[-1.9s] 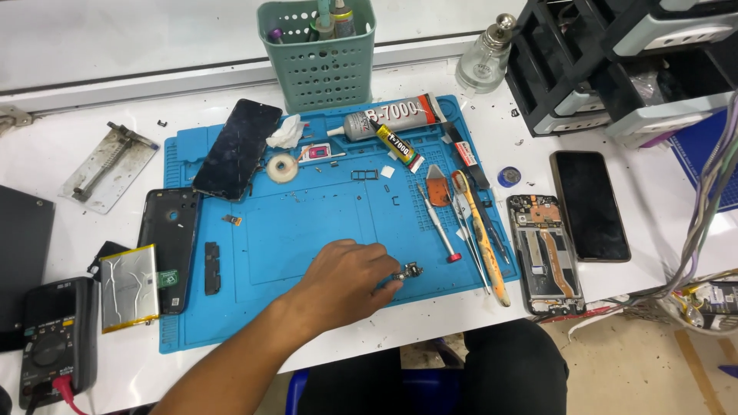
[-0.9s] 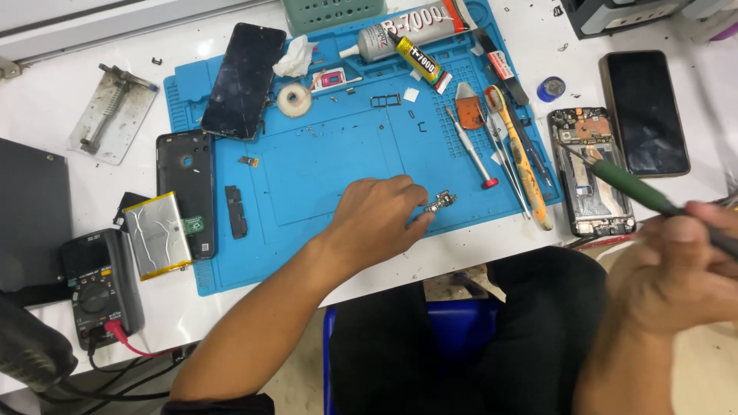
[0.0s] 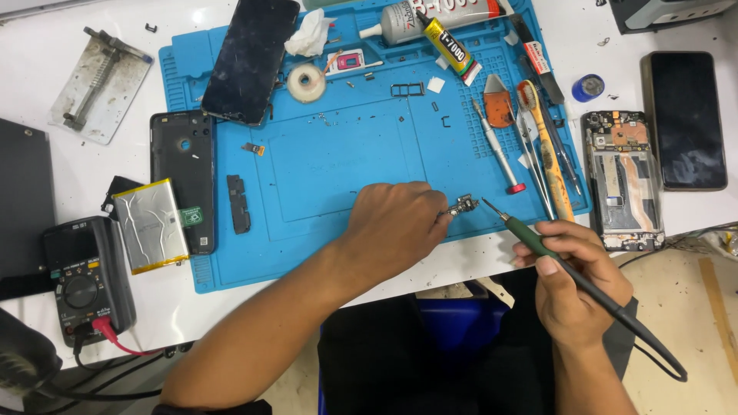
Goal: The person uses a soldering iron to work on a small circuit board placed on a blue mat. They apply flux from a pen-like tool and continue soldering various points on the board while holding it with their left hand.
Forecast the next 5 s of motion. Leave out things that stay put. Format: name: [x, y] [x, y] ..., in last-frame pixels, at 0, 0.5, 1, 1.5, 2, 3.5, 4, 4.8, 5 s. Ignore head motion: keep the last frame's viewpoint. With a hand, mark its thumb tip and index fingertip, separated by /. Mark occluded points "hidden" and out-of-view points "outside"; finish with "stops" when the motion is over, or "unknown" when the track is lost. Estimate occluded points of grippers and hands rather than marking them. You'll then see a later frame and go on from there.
green and black soldering iron: [558, 263] [546, 264] [538, 261] stops
right hand: [547, 259]/[551, 245] [517, 249]/[537, 248] [508, 246]/[527, 247] [504, 250]/[523, 249] [504, 250]/[522, 249] [507, 248]/[525, 249] stops

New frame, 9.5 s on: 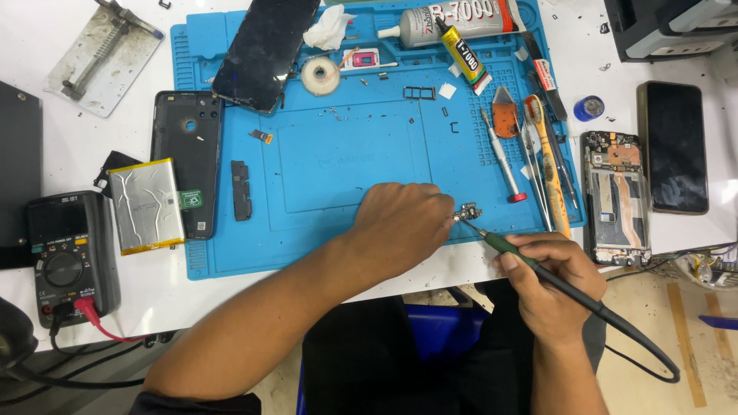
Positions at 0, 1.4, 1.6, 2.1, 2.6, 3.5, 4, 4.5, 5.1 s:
left hand: [444, 214]/[423, 232] [442, 213]/[423, 232] [441, 212]/[422, 232] [441, 212]/[423, 232] [441, 213]/[424, 232] [440, 208]/[420, 227] [446, 212]/[428, 224] [448, 213]/[436, 224] [446, 211]/[436, 228]

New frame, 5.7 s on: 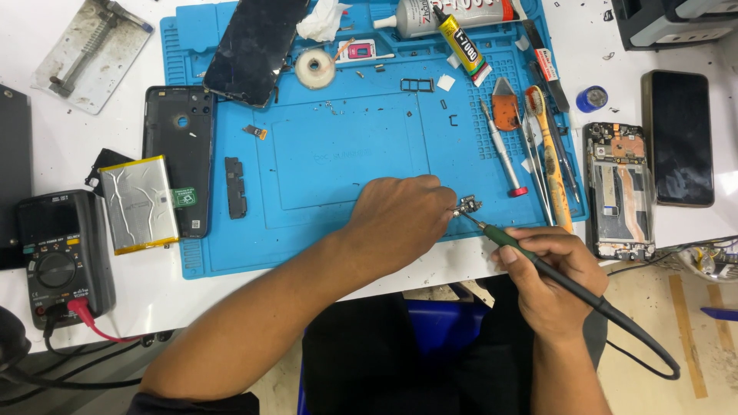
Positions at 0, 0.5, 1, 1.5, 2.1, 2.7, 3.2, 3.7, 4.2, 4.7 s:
green and black soldering iron: [535, 262] [536, 262] [541, 263] [571, 269] [574, 278] [545, 280] [538, 271] stops
left hand: [445, 206]/[433, 223] [446, 207]/[433, 223] [450, 209]/[436, 220] [438, 205]/[466, 186] [456, 215]/[446, 202] [462, 223]/[445, 209] [464, 228]/[446, 214] [462, 226]/[448, 214] stops
right hand: [507, 246]/[524, 246] [507, 246]/[525, 246] [514, 245]/[531, 245] [556, 251]/[569, 255] [559, 261]/[574, 265] [524, 259]/[542, 267] [510, 251]/[532, 255] stops

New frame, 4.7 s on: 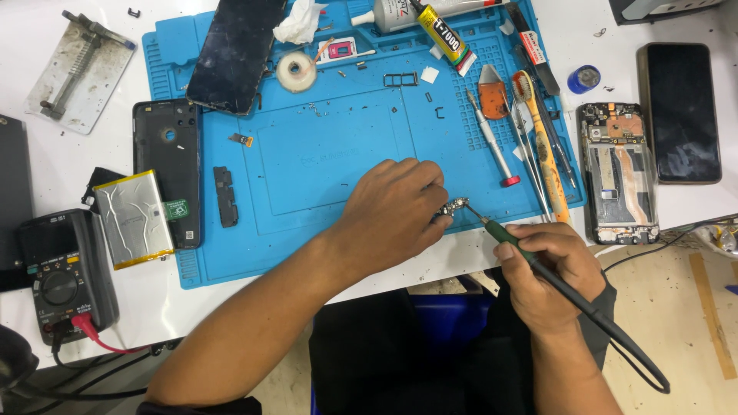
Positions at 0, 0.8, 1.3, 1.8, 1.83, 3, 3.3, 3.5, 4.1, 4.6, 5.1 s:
left hand: [449, 216]/[435, 206] [443, 207]/[431, 205] stops

